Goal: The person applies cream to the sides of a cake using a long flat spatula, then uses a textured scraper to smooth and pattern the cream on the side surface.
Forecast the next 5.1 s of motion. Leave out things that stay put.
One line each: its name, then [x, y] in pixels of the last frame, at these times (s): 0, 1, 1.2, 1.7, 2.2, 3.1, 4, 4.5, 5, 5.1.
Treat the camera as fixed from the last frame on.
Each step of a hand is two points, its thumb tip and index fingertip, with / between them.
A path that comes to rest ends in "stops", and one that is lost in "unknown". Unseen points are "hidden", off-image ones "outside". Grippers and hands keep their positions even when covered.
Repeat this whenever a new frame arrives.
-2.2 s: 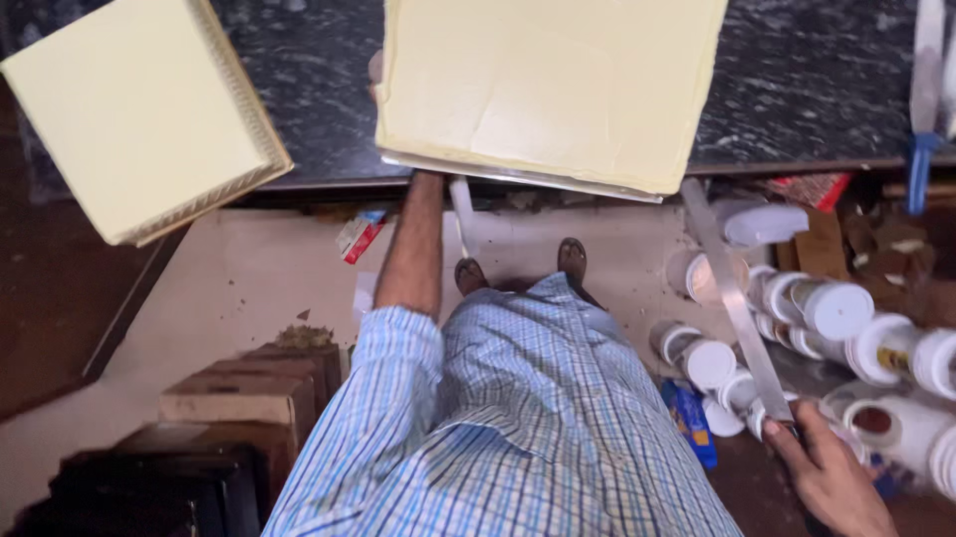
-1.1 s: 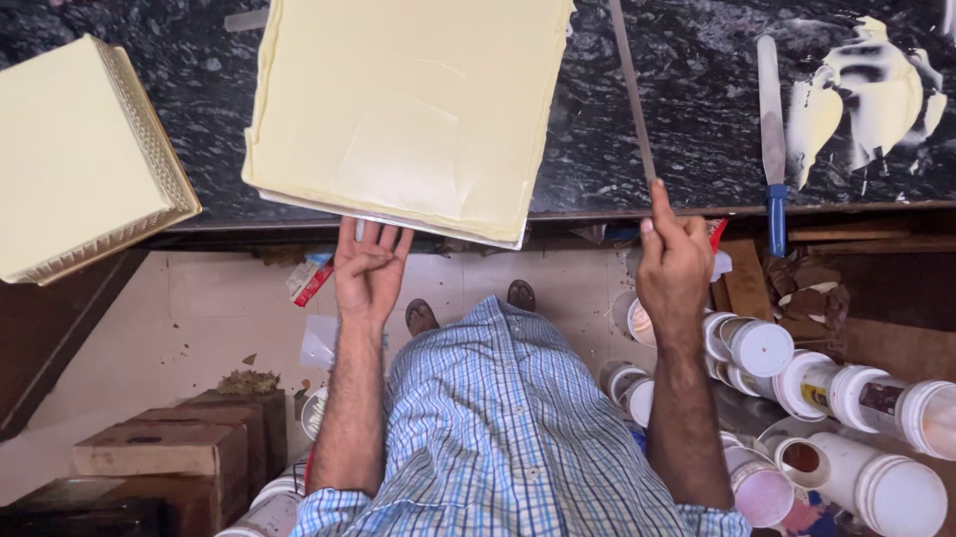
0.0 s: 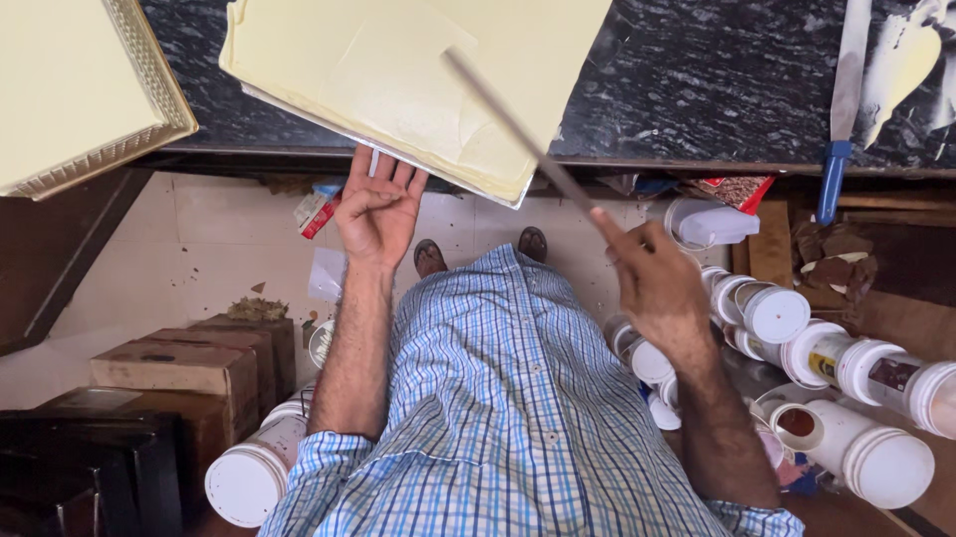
large square yellow frosted cake on silver board: [426, 52] outside outside [453, 19] [450, 6] outside outside outside outside outside
long flat metal spatula with black handle: [575, 194] [733, 131] [731, 122] [606, 149] [614, 154] [622, 125] [680, 136] [606, 122] [507, 201] [613, 125]
left hand: [388, 196]/[377, 119] [396, 212]/[421, 155] [405, 220]/[430, 159] [412, 229]/[433, 157] [477, 234]/[492, 169] [376, 182]/[425, 154] [299, 175]/[350, 141] [340, 189]/[406, 169] [382, 192]/[440, 187] [393, 192]/[457, 194]
right hand: [616, 258]/[600, 213] [725, 209]/[747, 165] [723, 192]/[739, 147] [636, 219]/[630, 173] [632, 227]/[621, 173] [636, 189]/[637, 140] [686, 210]/[695, 163] [629, 200]/[624, 150] [561, 259]/[537, 226] [637, 213]/[633, 167]

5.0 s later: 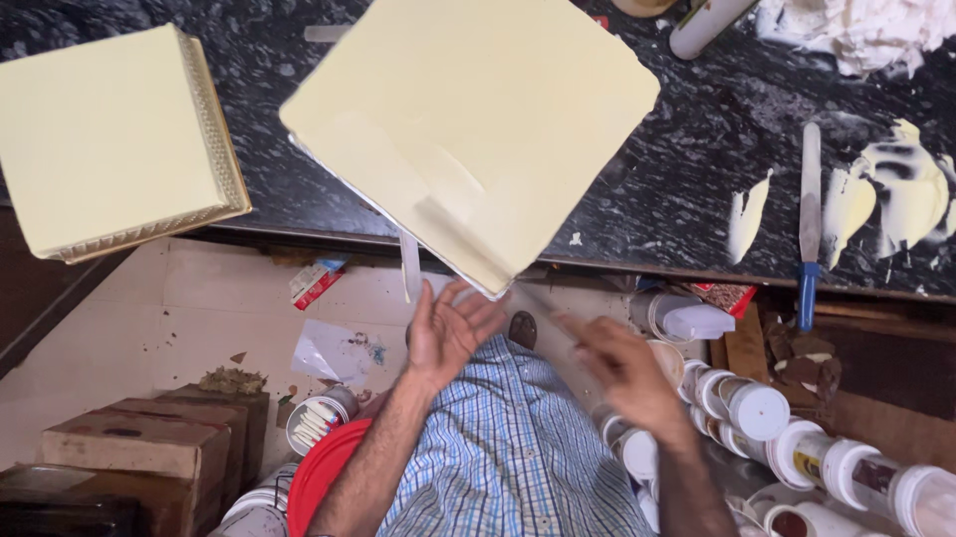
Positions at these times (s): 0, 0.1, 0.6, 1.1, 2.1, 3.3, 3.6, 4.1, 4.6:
large square yellow frosted cake on silver board: [471, 116] [474, 119] [470, 130] [478, 143] [467, 140] [480, 146] stops
long flat metal spatula with black handle: [535, 298] [631, 241] [657, 279] [765, 206] [654, 151] [512, 216] [467, 255] [681, 183] [661, 175]
left hand: [418, 282]/[469, 279] [429, 282]/[485, 286] [350, 264]/[405, 234] [305, 240]/[381, 209] [298, 228]/[370, 186] [310, 225]/[383, 180] [315, 222]/[386, 177] [307, 218]/[379, 172] [302, 215]/[377, 171]
right hand: [584, 354]/[562, 323] [652, 317]/[649, 278] [654, 323]/[664, 284] [713, 268]/[736, 249] [671, 214]/[671, 177] [551, 269]/[536, 234] [510, 310]/[493, 273] [685, 251]/[697, 205] [680, 232]/[680, 194]

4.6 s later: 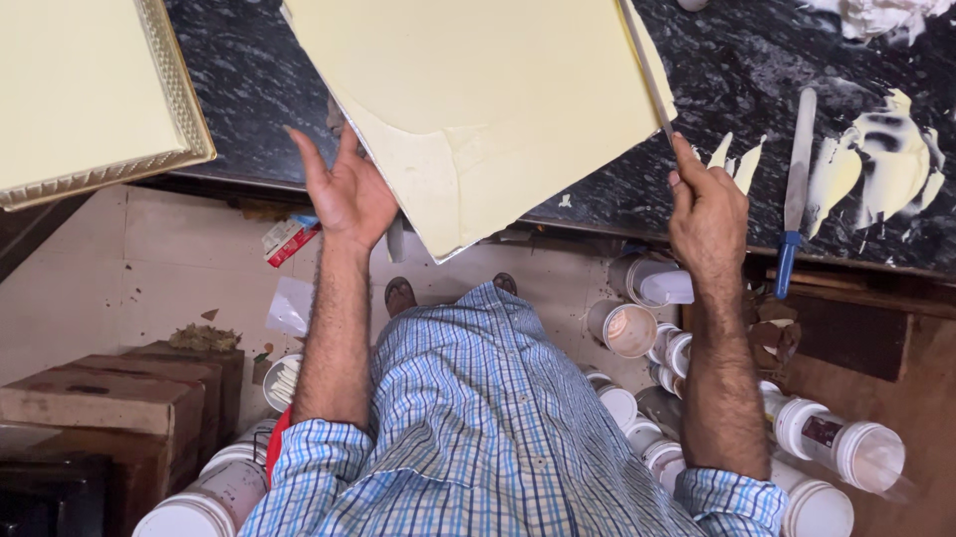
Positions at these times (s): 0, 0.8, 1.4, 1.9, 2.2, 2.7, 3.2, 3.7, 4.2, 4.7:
large square yellow frosted cake on silver board: [478, 78] [494, 84] [492, 85] [484, 56] [485, 56] [483, 69] [500, 90] [509, 92] [495, 82] [471, 69]
long flat metal spatula with black handle: [662, 116] [532, 165] [467, 232] [710, 190] [687, 191] [680, 147] [582, 192] [495, 235] [572, 225] [627, 229]
left hand: [287, 141]/[366, 102] [297, 147]/[368, 107] [291, 149]/[374, 111] [343, 200]/[420, 181] [345, 200]/[423, 183] [342, 204]/[419, 182] [341, 206]/[420, 185] [342, 212]/[421, 188] [296, 210]/[391, 182] [274, 207]/[336, 179]
right hand: [676, 176]/[679, 137] [563, 223]/[552, 183] [525, 287]/[501, 248] [696, 247]/[709, 201] [670, 239]/[688, 205] [684, 213]/[690, 173] [606, 255]/[602, 217] [533, 299]/[517, 256] [599, 298]/[591, 256] [614, 275]/[629, 239]

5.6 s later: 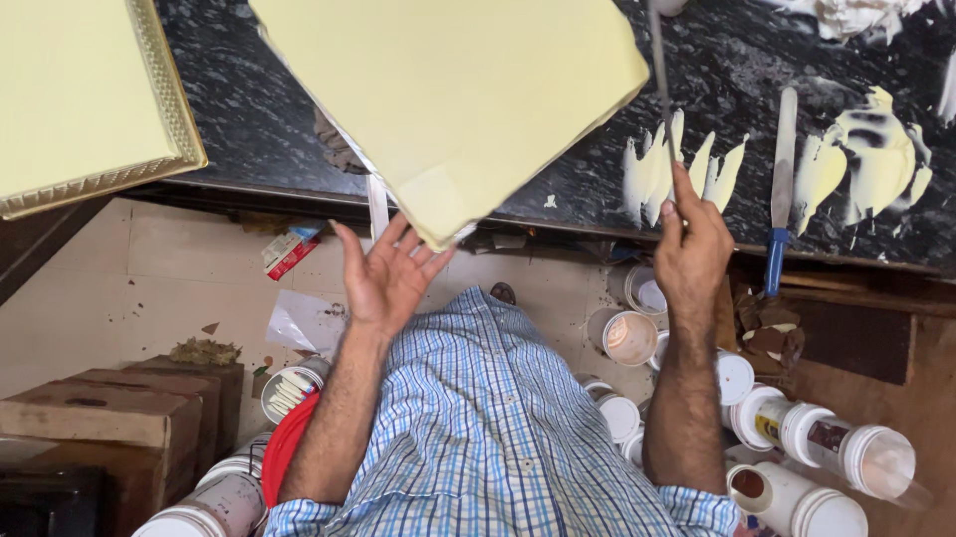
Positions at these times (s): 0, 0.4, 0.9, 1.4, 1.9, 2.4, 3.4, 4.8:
large square yellow frosted cake on silver board: [445, 67] [461, 75] [465, 86] [471, 93] [473, 91] [465, 94] [489, 131] [392, 82]
long flat metal spatula with black handle: [671, 137] [644, 124] [595, 139] [508, 172] [432, 217] [650, 165] [477, 230] [656, 224]
left hand: [334, 226]/[421, 203] [311, 223]/[397, 201] [309, 224]/[394, 201] [312, 224]/[396, 201] [313, 225]/[397, 201] [312, 224]/[399, 202] [326, 232]/[411, 209] [447, 231]/[427, 197]
right hand: [672, 206]/[683, 164] [653, 189]/[657, 149] [616, 204]/[611, 164] [546, 229]/[531, 190] [481, 263]/[458, 227] [651, 229]/[658, 187] [519, 288]/[499, 249] [653, 277]/[672, 241]

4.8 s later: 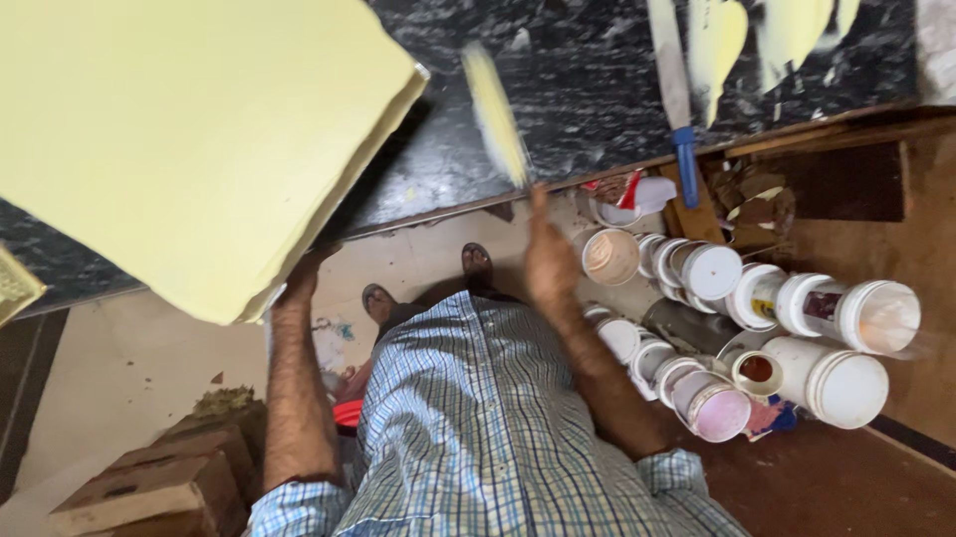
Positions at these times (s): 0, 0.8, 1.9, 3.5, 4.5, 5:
large square yellow frosted cake on silver board: [187, 112] [185, 89] [191, 144] hidden [193, 161] [219, 121]
long flat metal spatula with black handle: [523, 172] [776, 92] [525, 167] [401, 249] [303, 211] [232, 244]
left hand: [326, 244]/[295, 215] [342, 232]/[290, 204] [151, 313]/[222, 267] unknown
right hand: [541, 228]/[544, 186] [749, 137]/[769, 94] [534, 243]/[549, 176] [456, 313]/[408, 299] [390, 260]/[332, 243] [298, 248]/[244, 256]

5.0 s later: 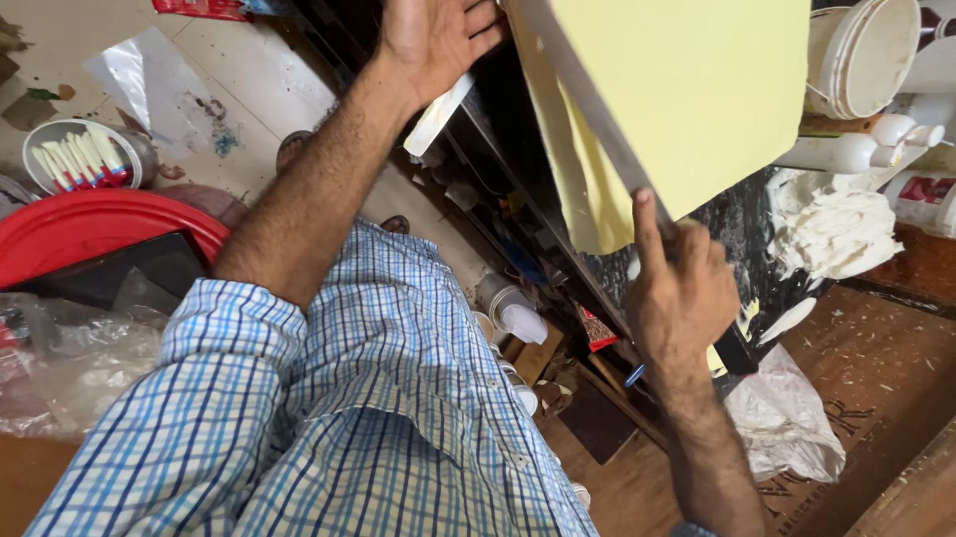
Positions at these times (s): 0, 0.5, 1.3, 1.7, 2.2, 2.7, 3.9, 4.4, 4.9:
large square yellow frosted cake on silver board: [672, 75] [673, 84] [675, 100] [671, 117] [657, 131] [643, 145] [641, 110] [660, 121] [634, 147]
long flat metal spatula with black handle: [624, 161] [589, 302] [650, 331] [661, 233] [613, 246] [599, 322] [684, 247] [614, 206] [567, 328]
right hand: [663, 232]/[654, 198] [625, 354]/[621, 319] [638, 341]/[653, 312] [667, 307]/[685, 278] [660, 309]/[647, 277] [621, 381]/[623, 344] [673, 317]/[702, 289] [655, 272]/[648, 245] [599, 389]/[597, 352]

